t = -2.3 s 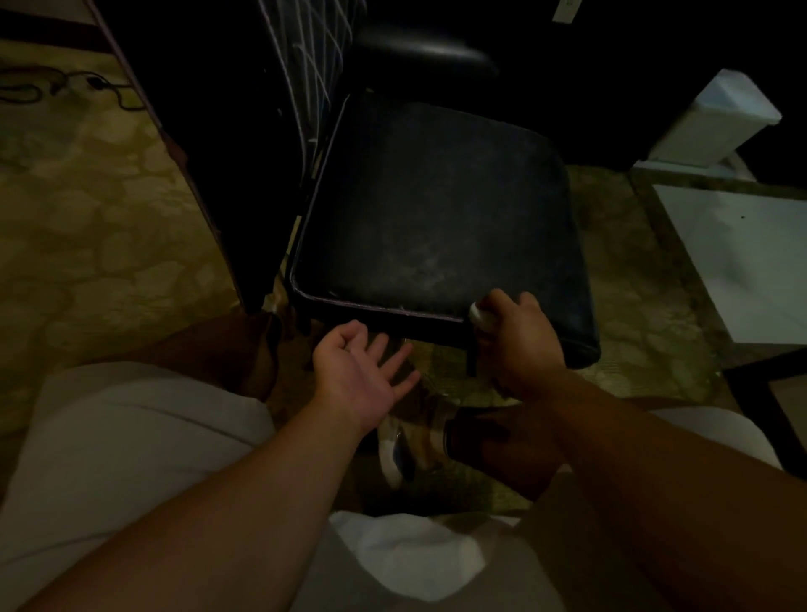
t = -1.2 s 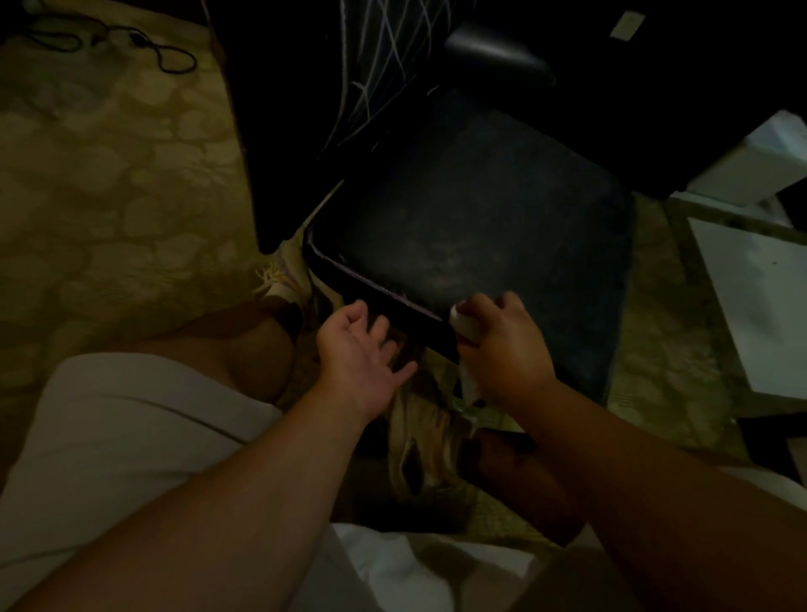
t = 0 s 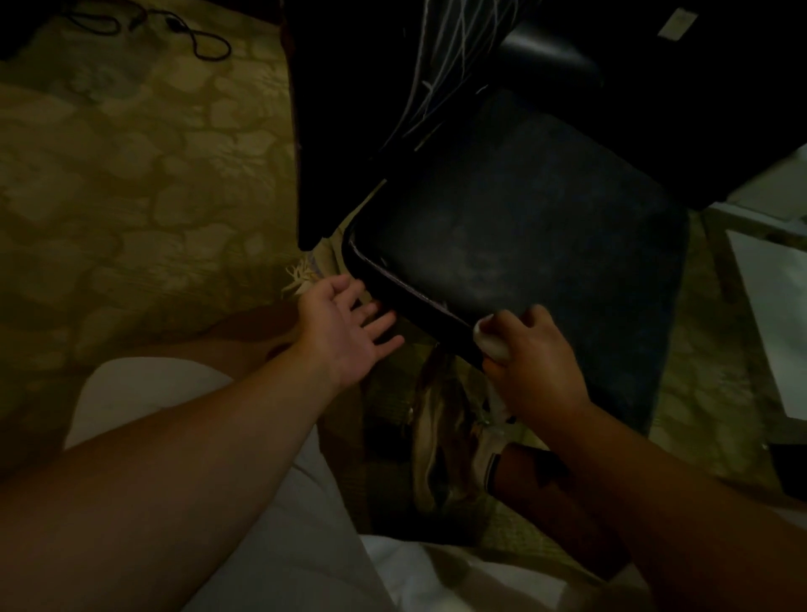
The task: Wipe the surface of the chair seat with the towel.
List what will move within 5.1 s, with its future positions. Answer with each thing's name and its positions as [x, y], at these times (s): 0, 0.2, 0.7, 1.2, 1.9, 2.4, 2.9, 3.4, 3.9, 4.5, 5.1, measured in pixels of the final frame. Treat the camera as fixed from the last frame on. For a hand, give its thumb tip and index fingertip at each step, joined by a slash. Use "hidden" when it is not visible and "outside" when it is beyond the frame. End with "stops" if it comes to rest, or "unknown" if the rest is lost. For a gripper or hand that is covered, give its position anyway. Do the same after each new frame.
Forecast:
white and pink towel: [489, 339] [461, 325] [465, 323] [462, 323] [408, 302] [405, 300] [421, 313] [411, 313] [397, 306] [378, 303] [397, 307]
left hand: [349, 282]/[368, 282] [361, 286]/[371, 283] [375, 297]/[378, 293] [354, 281]/[351, 282] [354, 274]/[364, 271] [357, 275]/[372, 275] [356, 277]/[363, 275] [346, 275]/[356, 272] [331, 272]/[356, 268] [316, 264]/[355, 263] [314, 259]/[354, 262]
right hand: [481, 350]/[481, 320] [454, 329]/[457, 299] [458, 333]/[459, 306] [457, 340]/[457, 309] [406, 310]/[406, 287] [411, 311]/[401, 291] [426, 325]/[420, 302] [426, 330]/[407, 306] [415, 326]/[391, 297] [393, 321]/[378, 302] [414, 332]/[391, 303]

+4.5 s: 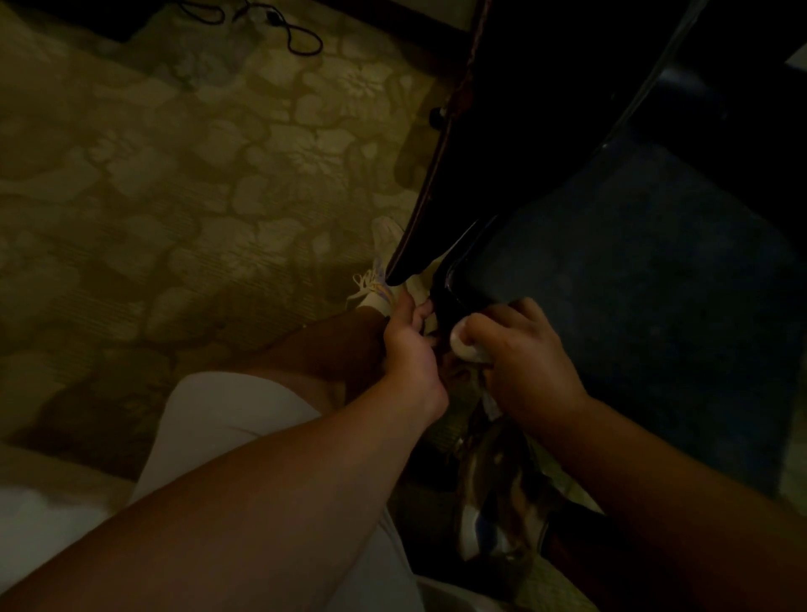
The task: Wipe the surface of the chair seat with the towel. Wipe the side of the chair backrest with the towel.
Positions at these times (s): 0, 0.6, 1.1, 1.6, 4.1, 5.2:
white and pink towel: [467, 344] [484, 351] [559, 418] [580, 494] [502, 546] [536, 565]
black leather swivel chair: [577, 204] [577, 204] [577, 204] [645, 264] [693, 337] [734, 361]
left hand: [406, 293]/[442, 295] [406, 288]/[444, 294] [474, 350]/[452, 354] [378, 314]/[418, 304] [468, 473]/[521, 426] [608, 500]/[550, 435]
right hand: [479, 366]/[468, 344] [497, 380]/[480, 347] [555, 437]/[558, 408] [558, 495]/[594, 450] [523, 506]/[511, 506] [547, 521]/[543, 505]

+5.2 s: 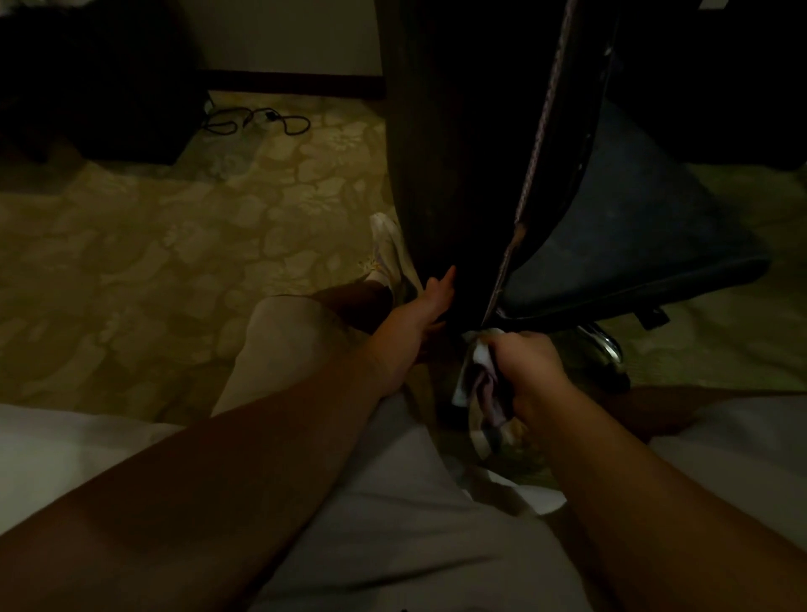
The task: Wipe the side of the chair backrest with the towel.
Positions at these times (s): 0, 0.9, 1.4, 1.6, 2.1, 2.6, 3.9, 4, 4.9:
white and pink towel: [483, 381] [482, 371] [486, 366] [485, 365] [480, 363] [476, 354] [479, 339] [484, 330] [487, 325]
black leather swivel chair: [536, 189] [532, 185] [531, 182] [531, 181] [525, 176] [520, 177] [518, 175] [517, 175] [520, 152]
left hand: [457, 271]/[457, 279] [434, 256]/[458, 257] [430, 261]/[461, 259] [431, 265]/[461, 260] [426, 247]/[460, 255] [423, 237]/[454, 241] [443, 245]/[469, 249] [445, 244]/[465, 254] [446, 217]/[469, 208]
right hand: [478, 344]/[483, 344] [478, 334]/[480, 338] [479, 323]/[481, 330] [478, 324]/[481, 331] [474, 317]/[480, 324] [479, 309]/[488, 309] [484, 284]/[510, 274] [489, 274]/[515, 265] [492, 266]/[515, 259]

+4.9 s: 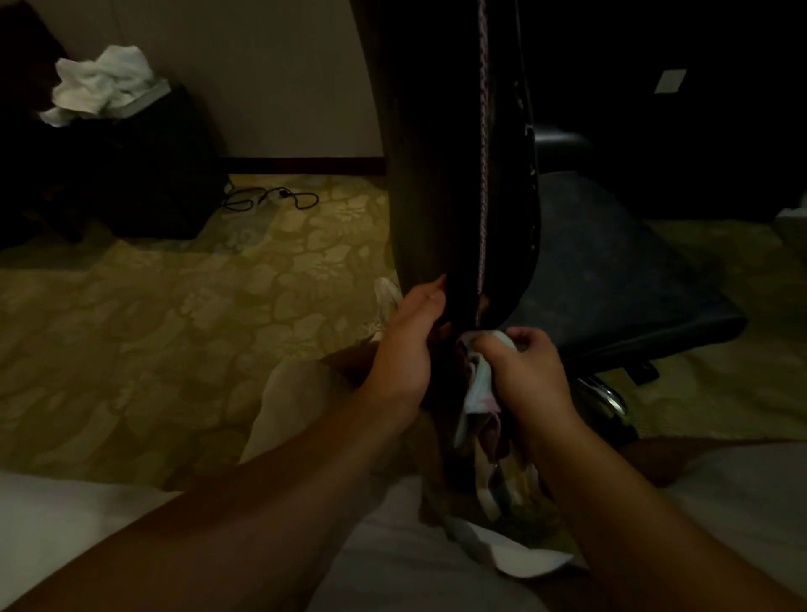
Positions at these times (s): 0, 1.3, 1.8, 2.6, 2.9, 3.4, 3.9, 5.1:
white and pink towel: [480, 385] [529, 341] [516, 347] [542, 353] [540, 368] [552, 357] [559, 355] [599, 291]
black leather swivel chair: [494, 240] [500, 203] [500, 205] [507, 200] [511, 197] [518, 185] [522, 185] [514, 147]
left hand: [437, 294]/[457, 284] [456, 264]/[474, 238] [462, 259]/[473, 237] [470, 258]/[495, 246] [488, 262]/[510, 246] [485, 201]/[518, 160] [508, 197]/[531, 166] [516, 170]/[527, 109]
right hand: [480, 332]/[501, 324] [523, 296]/[550, 305] [500, 310]/[526, 312] [529, 280]/[539, 298] [530, 300]/[539, 319] [537, 283]/[547, 300] [540, 283]/[551, 301] [597, 190]/[606, 218]

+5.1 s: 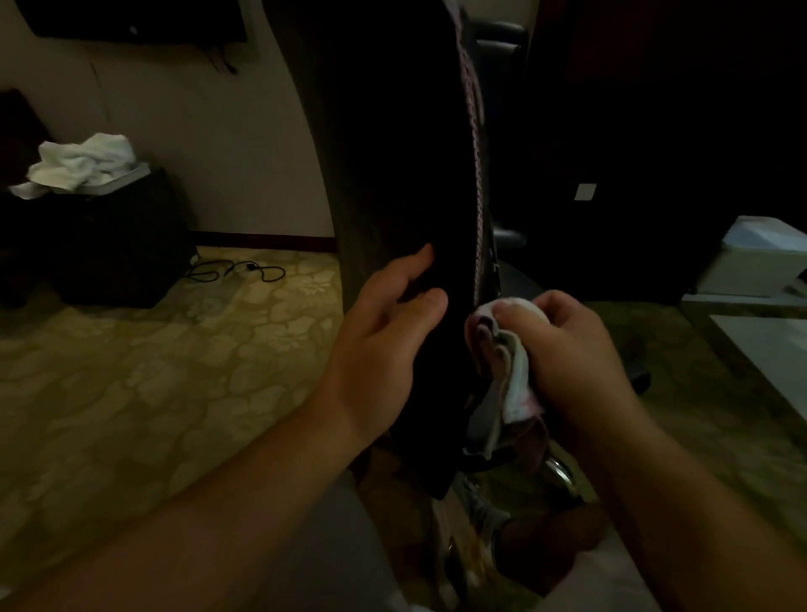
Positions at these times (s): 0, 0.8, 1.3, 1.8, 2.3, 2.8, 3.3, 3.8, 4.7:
white and pink towel: [506, 376] [506, 379] [510, 379] [518, 368] [526, 358] [543, 338] [548, 340] [564, 326] [606, 213]
black leather swivel chair: [435, 278] [440, 277] [441, 273] [442, 268] [449, 262] [461, 260] [460, 271] [471, 270] [486, 269]
left hand: [434, 296]/[444, 250] [443, 300]/[444, 252] [456, 303]/[450, 253] [453, 261]/[458, 201] [471, 269]/[461, 200] [457, 222]/[463, 166] [490, 227]/[472, 167] [500, 239]/[490, 167] [533, 198]/[517, 125]
right hand: [498, 303]/[507, 322] [486, 306]/[498, 322] [491, 311]/[500, 327] [500, 292]/[508, 310] [506, 282]/[513, 299] [522, 249]/[533, 271] [522, 249]/[530, 272] [534, 236]/[546, 262] [593, 78]/[600, 112]

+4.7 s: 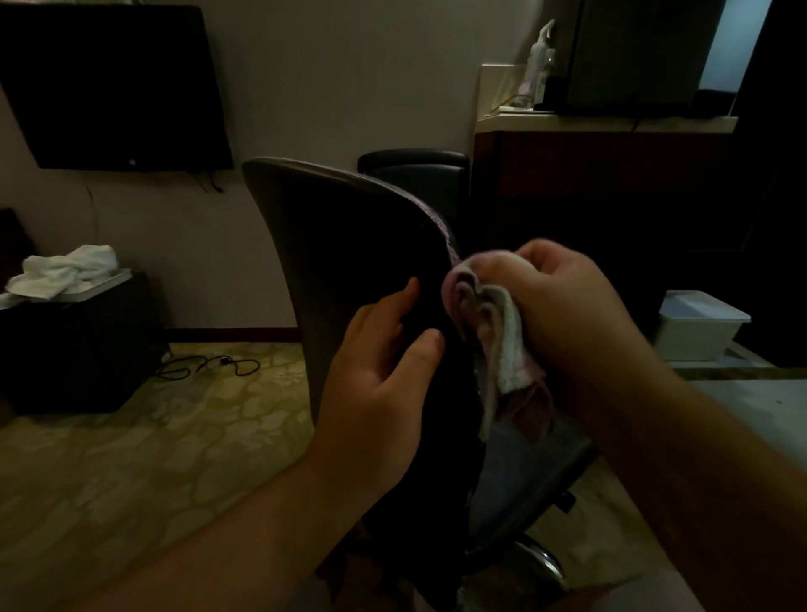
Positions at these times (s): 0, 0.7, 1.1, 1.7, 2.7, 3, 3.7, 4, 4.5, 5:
white and pink towel: [497, 338] [524, 367] [555, 302] [607, 317] [593, 245] [611, 295] [633, 240] [634, 248] [654, 229] [646, 203]
black leather swivel chair: [416, 385] [417, 386] [426, 385] [433, 386] [440, 361] [437, 350] [448, 341] [449, 344] [464, 349] [467, 351]
left hand: [439, 337]/[431, 281] [477, 343]/[455, 276] [493, 342]/[478, 285] [534, 361]/[528, 291] [491, 244]/[551, 143] [501, 238]/[537, 134] [494, 235]/[513, 105] [502, 237]/[512, 110] [533, 241]/[548, 110] [531, 225]/[546, 99]
right hand: [472, 257]/[482, 273] [488, 286]/[508, 302] [524, 220]/[546, 243] [573, 239]/[596, 259] [555, 206]/[584, 176] [580, 267]/[595, 249] [591, 224]/[608, 198] [595, 234]/[611, 192] [606, 223]/[635, 171] [600, 204]/[613, 159]

